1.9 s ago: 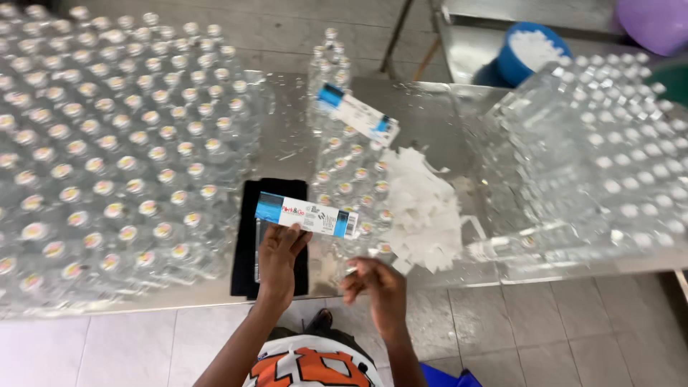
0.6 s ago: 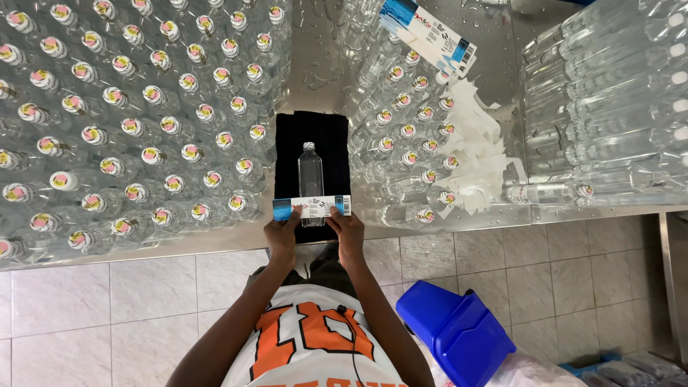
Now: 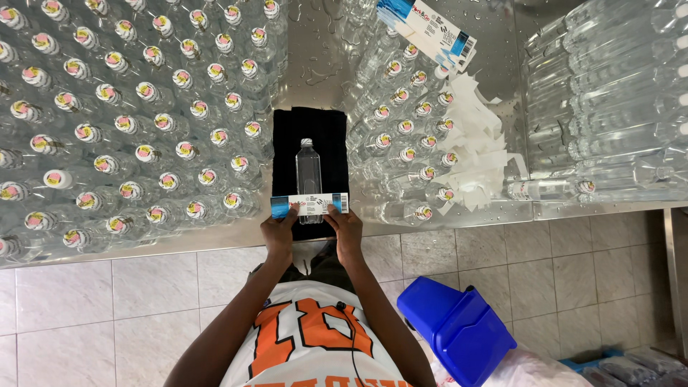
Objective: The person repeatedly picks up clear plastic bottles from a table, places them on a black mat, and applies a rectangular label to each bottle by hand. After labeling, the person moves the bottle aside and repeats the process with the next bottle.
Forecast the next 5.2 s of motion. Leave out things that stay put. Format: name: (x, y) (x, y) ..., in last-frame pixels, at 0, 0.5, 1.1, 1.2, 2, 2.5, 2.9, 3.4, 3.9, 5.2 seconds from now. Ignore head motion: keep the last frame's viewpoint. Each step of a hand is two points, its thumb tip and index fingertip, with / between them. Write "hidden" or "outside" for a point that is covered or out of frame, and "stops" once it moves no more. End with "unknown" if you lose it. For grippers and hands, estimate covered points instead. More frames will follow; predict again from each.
clear plastic bottle: (308, 181) (308, 181) (306, 181) (307, 179) (312, 178) (355, 197) (415, 220) (348, 167) (315, 16) outside
blue and white label: (310, 204) (308, 204) (302, 202) (302, 198) (299, 200) (325, 205) (357, 216) (319, 174) (314, 41) hidden
left hand: (298, 203)/(297, 217) (296, 205)/(298, 219) (293, 202)/(294, 212) (295, 200)/(295, 210) (302, 217)/(270, 202) (332, 217)/(307, 195) (367, 223)/(354, 200) (329, 216)/(292, 192) (323, 232)/(310, 211) (322, 219)/(328, 213)
right hand: (330, 205)/(330, 205) (326, 206)/(327, 209) (325, 204)/(328, 193) (326, 201)/(323, 191) (303, 191)/(308, 180) (319, 222)/(328, 177) (369, 241)/(375, 197) (318, 184)/(331, 160) (302, 40)/(333, 20) outside

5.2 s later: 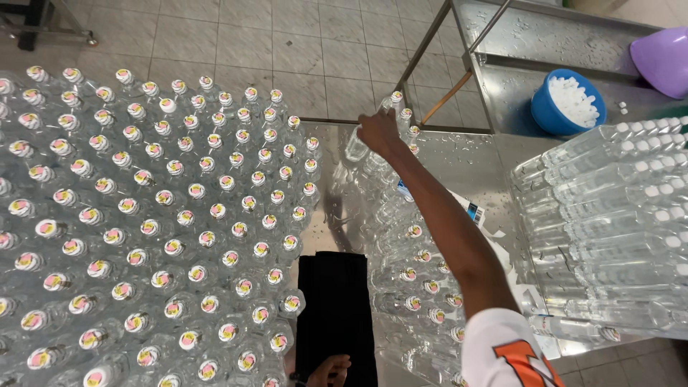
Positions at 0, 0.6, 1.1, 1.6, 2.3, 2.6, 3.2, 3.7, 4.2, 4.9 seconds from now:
clear plastic bottle: (359, 145) (337, 317) (328, 304) (333, 326) (350, 334) stops
blue and white label: hidden hidden hidden (423, 187) (462, 278) (470, 365) outside outside (374, 362) (385, 378)
white label backing strip: hidden hidden hidden hidden hidden hidden hidden hidden (408, 366) outside
left hand: (343, 364)/(348, 353) (351, 324)/(320, 295) (345, 309)/(325, 303) (350, 318)/(322, 311) (344, 339)/(344, 362) (447, 359)/(436, 331) outside outside/(421, 386) (349, 372)/(350, 365) (342, 375)/(346, 352)
right hand: (360, 128)/(362, 122) (343, 312)/(335, 306) (397, 231)/(395, 226) (421, 194)/(422, 186) (474, 278)/(465, 254) (482, 360)/(470, 334) outside outside/(425, 374) outside/(425, 384) (422, 376)/(414, 366)

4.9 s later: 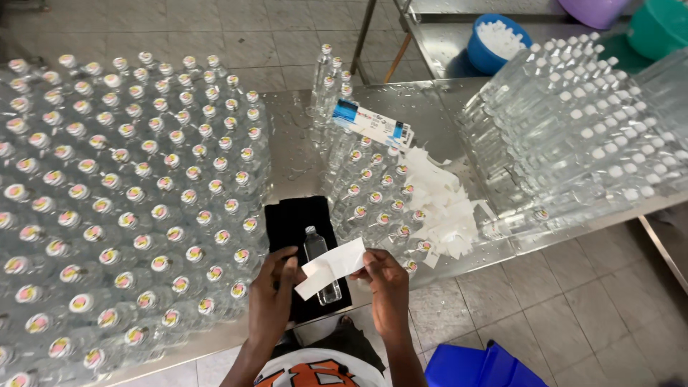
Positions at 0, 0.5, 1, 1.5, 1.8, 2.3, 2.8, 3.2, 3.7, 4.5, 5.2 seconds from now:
blue and white label: (333, 266) (372, 277) (442, 237) (550, 271) (508, 243) (411, 230) (317, 275) (319, 289) (320, 290) (319, 291) (306, 288)
white label backing strip: (313, 282) (365, 274) (414, 222) (452, 173) hidden hidden hidden hidden hidden hidden hidden
left hand: (293, 264)/(297, 251) (380, 274)/(386, 253) (397, 206)/(409, 205) (449, 167)/(443, 160) (476, 207)/(473, 204) (393, 249)/(376, 238) (302, 282)/(300, 283) (305, 294)/(304, 297) (306, 298)/(302, 295) (307, 297)/(303, 301) (300, 295)/(297, 297)
right hand: (365, 260)/(359, 256) (381, 274)/(376, 270) (481, 269)/(475, 263) (568, 284)/(561, 277) (539, 250)/(529, 244) (439, 250)/(412, 234) (345, 289)/(338, 284) (339, 280)/(340, 279) (338, 280)/(340, 280) (335, 282)/(337, 281) (330, 279)/(324, 272)

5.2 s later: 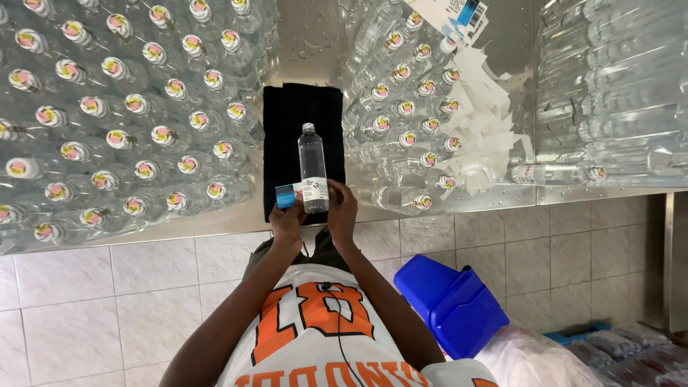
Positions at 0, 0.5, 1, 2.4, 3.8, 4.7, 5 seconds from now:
clear plastic bottle: (313, 169) (311, 167) (310, 168) (314, 157) outside outside outside
blue and white label: (306, 191) (304, 185) (303, 189) (296, 167) hidden hidden hidden
clear plastic bottle: hidden hidden hidden hidden hidden (320, 17) (315, 117)
left hand: (299, 196)/(295, 197) (299, 195)/(293, 196) (296, 191)/(295, 196) (316, 188)/(287, 156) (322, 142)/(305, 115) (317, 122)/(290, 96) (332, 131)/(304, 101)
right hand: (334, 188)/(329, 178) (330, 194)/(328, 181) (314, 189)/(332, 178) (300, 171)/(331, 131) outside outside (331, 102)/(319, 93)

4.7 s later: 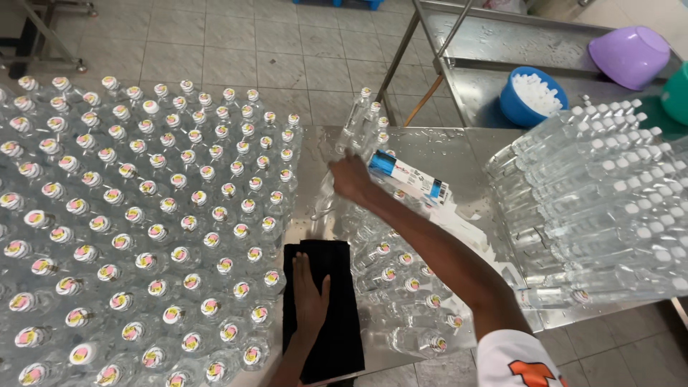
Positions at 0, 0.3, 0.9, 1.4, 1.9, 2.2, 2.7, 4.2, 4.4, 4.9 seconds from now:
clear plastic bottle: (327, 197) (328, 274) (322, 290) (323, 312) (327, 312) (332, 317) stops
blue and white label: hidden hidden hidden (401, 175) (403, 176) (404, 191) (354, 320) (390, 322) (424, 367) (493, 342)
left hand: (328, 274)/(304, 254) (344, 283)/(318, 259) (338, 298)/(318, 295) (338, 305)/(297, 286) (310, 308)/(308, 307) (321, 311)/(318, 327) (322, 298)/(326, 291) (363, 315)/(365, 306) (416, 337)/(418, 316) (479, 362)/(467, 330)
right hand: (345, 180)/(335, 170) (341, 259)/(331, 253) (391, 189)/(390, 191) (398, 179)/(397, 180) (405, 176)/(404, 178) (415, 192)/(415, 189) (366, 314)/(366, 300) (441, 358)/(442, 350) (478, 356)/(472, 336) (515, 346)/(508, 339)

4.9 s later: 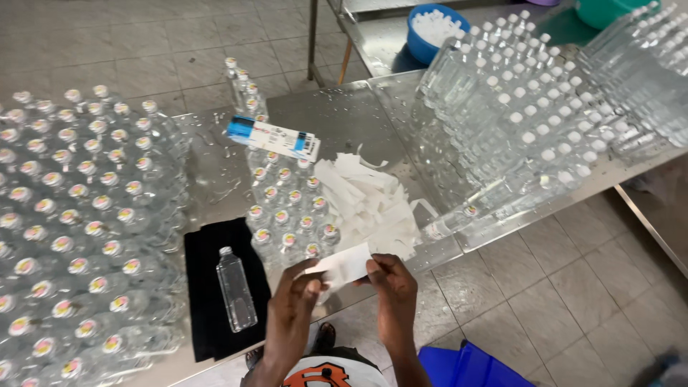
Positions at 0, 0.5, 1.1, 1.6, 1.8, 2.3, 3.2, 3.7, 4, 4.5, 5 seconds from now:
blue and white label: (344, 266) (397, 274) (461, 260) (427, 237) (388, 235) (215, 280) (247, 308) stops
white label backing strip: (320, 274) (340, 227) (354, 190) (363, 196) stops
left hand: (319, 286)/(316, 260) (394, 263)/(406, 259) (328, 174)/(339, 174) (361, 195)/(338, 175) (325, 237)/(332, 230) (216, 308)/(208, 293) (227, 317)/(231, 320) (230, 316)/(230, 315) (229, 316)/(230, 315) (233, 315)/(231, 317) (237, 314)/(237, 319)
right hand: (369, 264)/(367, 260) (405, 275)/(402, 269) (494, 280)/(491, 273) (456, 247)/(453, 241) (409, 238)/(407, 231) (195, 325)/(191, 292) (268, 300)/(276, 300) (268, 298)/(272, 299) (269, 299)/(273, 299) (268, 300)/(271, 301) (272, 304)/(275, 306)

